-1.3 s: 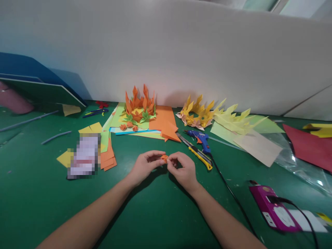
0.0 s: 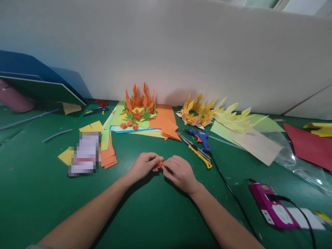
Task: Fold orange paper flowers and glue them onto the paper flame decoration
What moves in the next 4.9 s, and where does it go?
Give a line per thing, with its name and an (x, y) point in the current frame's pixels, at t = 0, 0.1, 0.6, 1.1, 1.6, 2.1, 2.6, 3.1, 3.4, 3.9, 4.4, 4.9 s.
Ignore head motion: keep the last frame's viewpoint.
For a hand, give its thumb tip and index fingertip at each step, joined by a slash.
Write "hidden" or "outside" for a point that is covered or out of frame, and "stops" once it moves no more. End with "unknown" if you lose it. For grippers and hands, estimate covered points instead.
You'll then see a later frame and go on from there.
small orange paper flower: (160, 165) (160, 165) (162, 154) (155, 148) (145, 132) (145, 125) stops
orange paper square: (170, 130) (170, 130) (170, 130) (170, 130) (170, 130) (164, 132) (155, 158) (158, 162) (159, 163) (161, 161) stops
left hand: (166, 158)/(160, 166) (166, 158)/(159, 167) (161, 150)/(163, 150) (159, 152)/(157, 144) (145, 134)/(147, 129) (153, 137)/(151, 131) (155, 153)/(153, 149) (155, 153)/(146, 145) (155, 156)/(155, 152) (157, 160)/(159, 148) (161, 162)/(164, 153) (160, 157)/(155, 153)
right hand: (164, 165)/(162, 171) (163, 166)/(162, 170) (169, 156)/(168, 149) (170, 152)/(167, 148) (165, 144)/(164, 137) (168, 148)/(165, 135) (167, 156)/(161, 152) (161, 167)/(153, 165) (162, 167)/(154, 168) (162, 167)/(156, 165) (163, 158)/(167, 164) (164, 159)/(170, 148)

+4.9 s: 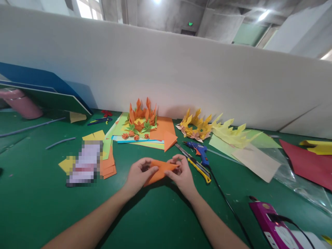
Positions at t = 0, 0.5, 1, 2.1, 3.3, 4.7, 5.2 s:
orange paper square: (161, 170) (164, 170) (165, 171) (165, 172) (162, 171) (164, 163) (171, 156)
left hand: (160, 168)/(156, 164) (161, 167)/(156, 167) (163, 169)/(158, 170) (162, 168)/(156, 171) (152, 165)/(153, 168) (161, 171)/(154, 159) (149, 158)/(139, 151)
right hand: (164, 171)/(170, 160) (164, 169)/(162, 165) (163, 171)/(160, 169) (162, 172)/(160, 169) (157, 174)/(163, 189) (169, 164)/(177, 156) (179, 159)/(186, 155)

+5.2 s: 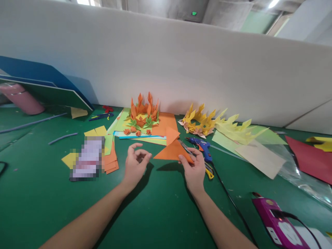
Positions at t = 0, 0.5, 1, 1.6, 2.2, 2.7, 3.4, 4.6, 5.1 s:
orange paper square: (174, 152) (168, 155) (165, 157) (166, 155) (164, 160) (164, 160) (163, 165) stops
left hand: (151, 153)/(140, 146) (161, 164)/(159, 156) (157, 160)/(156, 152) (157, 162)/(159, 164) (162, 166)/(158, 152) (160, 163)/(160, 162) (160, 160)/(157, 152) (164, 168)/(159, 165) (165, 169)/(162, 164)
right hand: (181, 154)/(189, 151) (174, 159)/(178, 152) (165, 167)/(167, 162) (170, 162)/(169, 163) (171, 163)/(171, 163) (171, 164)/(170, 164) (170, 165)/(172, 160) (168, 168)/(168, 159) (167, 168)/(168, 162)

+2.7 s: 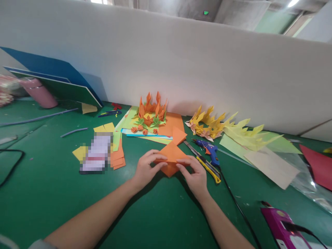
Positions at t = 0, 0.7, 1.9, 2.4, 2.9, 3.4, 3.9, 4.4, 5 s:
orange paper square: (171, 159) (170, 165) (171, 167) (172, 166) (171, 167) (169, 172) (169, 169) (169, 175) (175, 177)
left hand: (166, 162)/(167, 161) (167, 159)/(164, 151) (172, 168)/(166, 164) (173, 169)/(169, 164) (171, 167)/(172, 169) (169, 166)/(171, 166) (170, 166)/(171, 169) (171, 168)/(173, 171) (170, 170)/(169, 172)
right hand: (178, 164)/(177, 164) (176, 165)/(179, 160) (175, 167)/(174, 158) (173, 168)/(174, 162) (172, 168)/(171, 165) (172, 168)/(169, 166) (173, 167)/(172, 170) stops

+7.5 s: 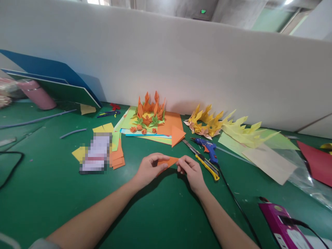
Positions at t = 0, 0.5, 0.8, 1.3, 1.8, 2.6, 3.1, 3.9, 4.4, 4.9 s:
orange paper square: (168, 163) (168, 167) (167, 168) (163, 159) (169, 166) (173, 173) (174, 170) (166, 168) (158, 158) (158, 157)
left hand: (170, 164)/(170, 160) (170, 170)/(174, 166) (168, 168)/(174, 165) (166, 158)/(164, 152) (172, 171)/(169, 157) (169, 166)/(168, 161) (169, 165)/(167, 168) (170, 168)/(166, 157) (159, 154)/(156, 152) (158, 153)/(156, 153)
right hand: (179, 158)/(179, 167) (176, 161)/(178, 165) (174, 163)/(175, 169) (177, 160)/(178, 166) (174, 161)/(178, 171) (172, 165)/(173, 170) (176, 162)/(176, 169) (169, 165)/(171, 161) (160, 160)/(160, 152) (163, 157)/(160, 152)

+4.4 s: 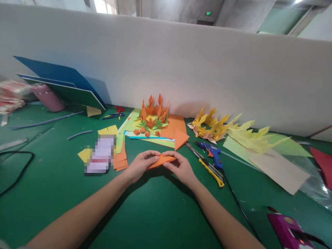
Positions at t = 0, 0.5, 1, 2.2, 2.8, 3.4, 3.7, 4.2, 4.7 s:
orange paper square: (162, 161) (161, 161) (161, 165) (159, 167) (158, 167) (161, 163) (159, 164) (158, 163) (156, 161)
left hand: (163, 158)/(160, 156) (162, 157)/(160, 156) (162, 160)/(161, 160) (165, 158)/(160, 163) (166, 164)/(163, 161) (164, 160)/(161, 160) (165, 162)/(162, 160) (164, 165)/(162, 159) (163, 161)/(160, 157)
right hand: (164, 164)/(163, 156) (166, 161)/(163, 156) (169, 161)/(166, 160) (166, 162)/(163, 163) (164, 162)/(162, 163) (166, 160)/(164, 162) (165, 161)/(164, 163) (164, 162)/(162, 163) (164, 163)/(156, 159)

